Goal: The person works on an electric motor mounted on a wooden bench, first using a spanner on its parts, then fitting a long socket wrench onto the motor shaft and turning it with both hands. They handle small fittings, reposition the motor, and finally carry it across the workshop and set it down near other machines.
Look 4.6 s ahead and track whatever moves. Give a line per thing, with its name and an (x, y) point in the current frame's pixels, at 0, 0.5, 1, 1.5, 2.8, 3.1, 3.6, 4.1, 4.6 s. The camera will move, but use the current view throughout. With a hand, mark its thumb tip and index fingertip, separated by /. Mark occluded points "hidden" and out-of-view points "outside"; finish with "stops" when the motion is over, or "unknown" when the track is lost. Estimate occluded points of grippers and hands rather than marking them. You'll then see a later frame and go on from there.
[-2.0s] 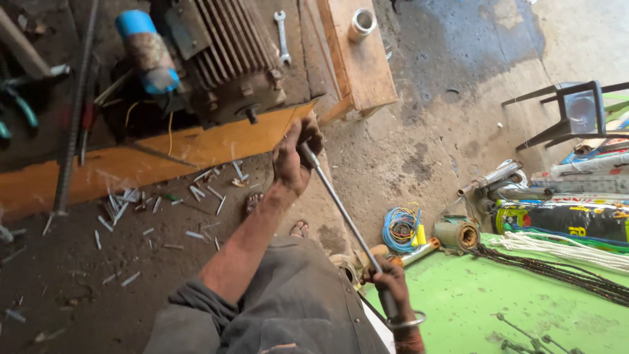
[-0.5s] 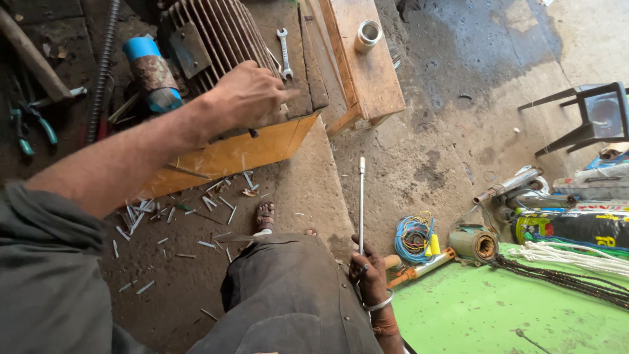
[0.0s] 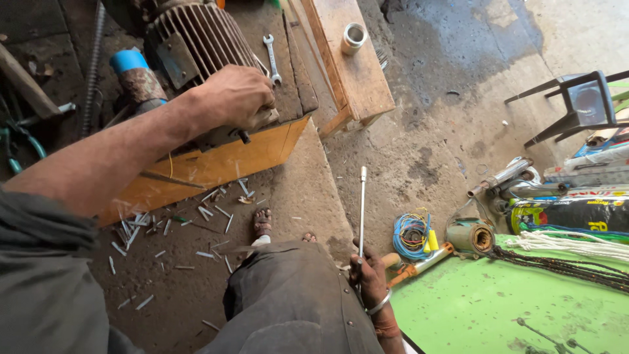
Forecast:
T-handle socket wrench: (362, 232) (349, 221) (344, 219) (320, 198) (274, 202) (277, 200) (265, 201) (270, 192) (268, 196)
left hand: (266, 115)/(259, 105) (260, 108)/(256, 105) (287, 133)/(279, 136) (244, 183)/(248, 184) (280, 180)/(299, 189) (273, 177)/(283, 200) (291, 193)/(288, 214) (293, 191)/(290, 209) (299, 195)/(295, 211)
right hand: (354, 255)/(352, 241) (347, 250)/(343, 236) (345, 250)/(340, 233) (346, 251)/(332, 228) (293, 255)/(293, 228) (305, 276)/(329, 240) (310, 279)/(308, 262) (322, 283)/(327, 277) (319, 291)/(335, 269)

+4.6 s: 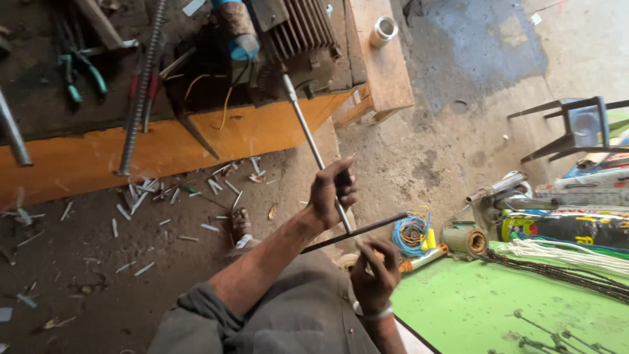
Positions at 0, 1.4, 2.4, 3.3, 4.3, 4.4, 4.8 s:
T-handle socket wrench: (318, 157) (316, 158) (320, 161) (325, 158) (326, 168) (317, 167) (309, 161)
left hand: (348, 160)/(342, 175) (345, 164)/(335, 183) (348, 163)/(337, 177) (350, 168)/(341, 183) (288, 75)/(277, 92) stops
right hand: (360, 248)/(377, 230) (376, 236)/(381, 230) (349, 231)/(354, 223) (380, 228)/(361, 220) (350, 207)/(340, 203) (343, 202)/(333, 199) (333, 195)/(322, 194)

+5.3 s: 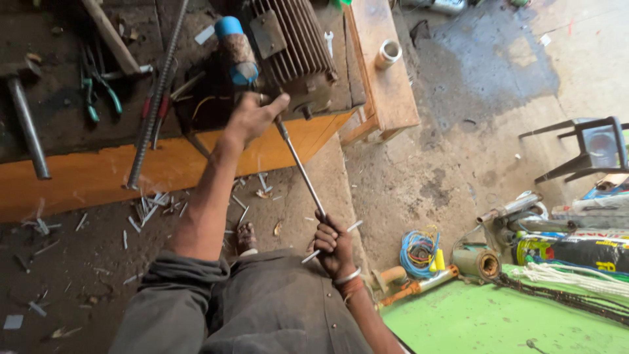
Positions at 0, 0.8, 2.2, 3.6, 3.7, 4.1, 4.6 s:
left hand: (288, 98)/(280, 114) (289, 96)/(282, 117) (282, 101)/(297, 107) (285, 100)/(295, 106) (288, 101)/(295, 106) (287, 102)/(297, 111) (281, 101)/(297, 112)
right hand: (330, 216)/(318, 212) (322, 247)/(311, 211) (316, 200)/(320, 204) (309, 195)/(310, 195) (306, 198)/(314, 196) (307, 194)/(301, 196) (307, 198)/(314, 195)

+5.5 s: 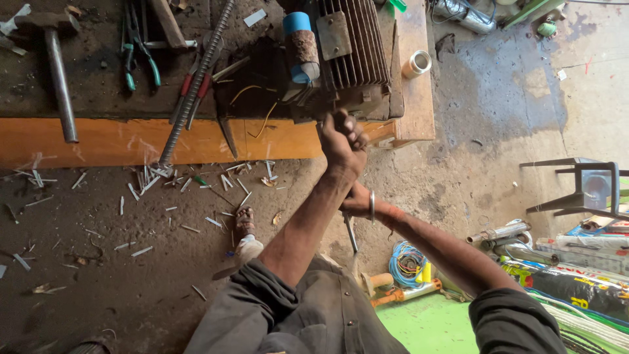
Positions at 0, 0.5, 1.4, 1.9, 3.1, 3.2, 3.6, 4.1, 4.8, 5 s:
T-handle socket wrench: (344, 192) (338, 195) (351, 207) (382, 245) (370, 55) (367, 54) (368, 40) stops
left hand: (331, 111)/(344, 118) (308, 153)/(319, 160) (317, 119)/(324, 122) (299, 112)/(316, 125) (320, 147)/(327, 169) (343, 123)/(353, 146) (372, 57)/(388, 54) (419, 22)/(410, 9) (282, 90)/(246, 93) (282, 49)/(254, 26)
right hand: (327, 201)/(327, 189) (333, 195)/(330, 196) (347, 218)/(348, 212) (370, 259)/(373, 244) (370, 98)/(372, 83) (368, 98)/(368, 83) (399, 53)/(382, 63) (351, 10)/(346, 15) outside (371, 42)/(369, 36)

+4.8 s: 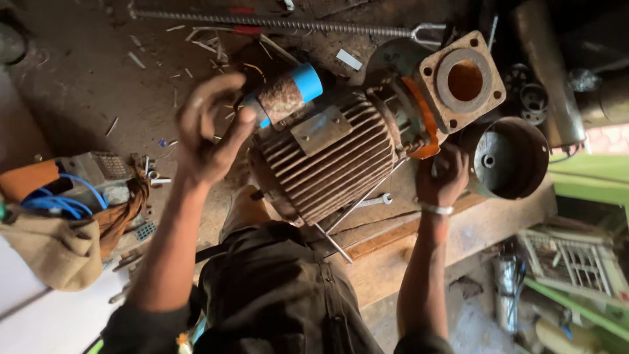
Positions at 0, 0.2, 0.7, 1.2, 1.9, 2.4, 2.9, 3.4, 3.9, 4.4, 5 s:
rusty electric pump motor with blue capacitor: (339, 148) (339, 148) (347, 156) (346, 159) (343, 153) stops
cross-peen hammer with dark metal handle: (439, 173) (439, 173) (439, 173) (439, 173) hidden hidden hidden (476, 164) (458, 268) (364, 291) (338, 270)
left hand: (247, 117)/(229, 80) (293, 100)/(311, 65) (333, 110)/(322, 113) (312, 80)/(311, 110) (220, 147)/(222, 124) (244, 195)/(242, 163) (243, 182)/(246, 162) (265, 166)/(256, 149) (264, 180)/(260, 153) (265, 181)/(269, 157) (264, 174)/(264, 151)
right hand: (425, 153)/(436, 147) (394, 207)/(400, 202) (312, 230)/(350, 224) (306, 231)/(348, 221) (432, 184)/(442, 179) (420, 163)/(429, 151) (432, 146)/(444, 136) (476, 173)/(480, 167) (458, 274)/(447, 259) (350, 312)/(379, 286) (338, 288)/(354, 261)

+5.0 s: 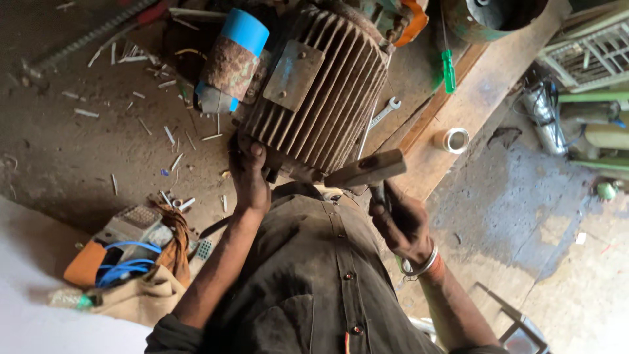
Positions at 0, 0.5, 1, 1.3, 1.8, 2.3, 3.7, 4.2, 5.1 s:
rusty electric pump motor with blue capacitor: (319, 81) (319, 81) (319, 81) (319, 81) (319, 81) (319, 81) (328, 92) (322, 85) (316, 94)
cross-peen hammer with dark metal handle: (378, 195) (394, 175) (357, 196) (431, 151) (396, 109) (397, 126) stops
left hand: (260, 147)/(246, 125) (249, 142)/(242, 123) (241, 141)/(231, 122) (233, 144)/(233, 131) (214, 34)/(205, 4) outside outside outside outside
right hand: (387, 208)/(388, 176) (383, 193)/(384, 163) (371, 207)/(370, 184) (418, 154)/(440, 125) (388, 108)/(403, 93) (360, 173)/(373, 156) (345, 185)/(360, 154) (326, 174)/(344, 142) (280, 212)/(289, 190)

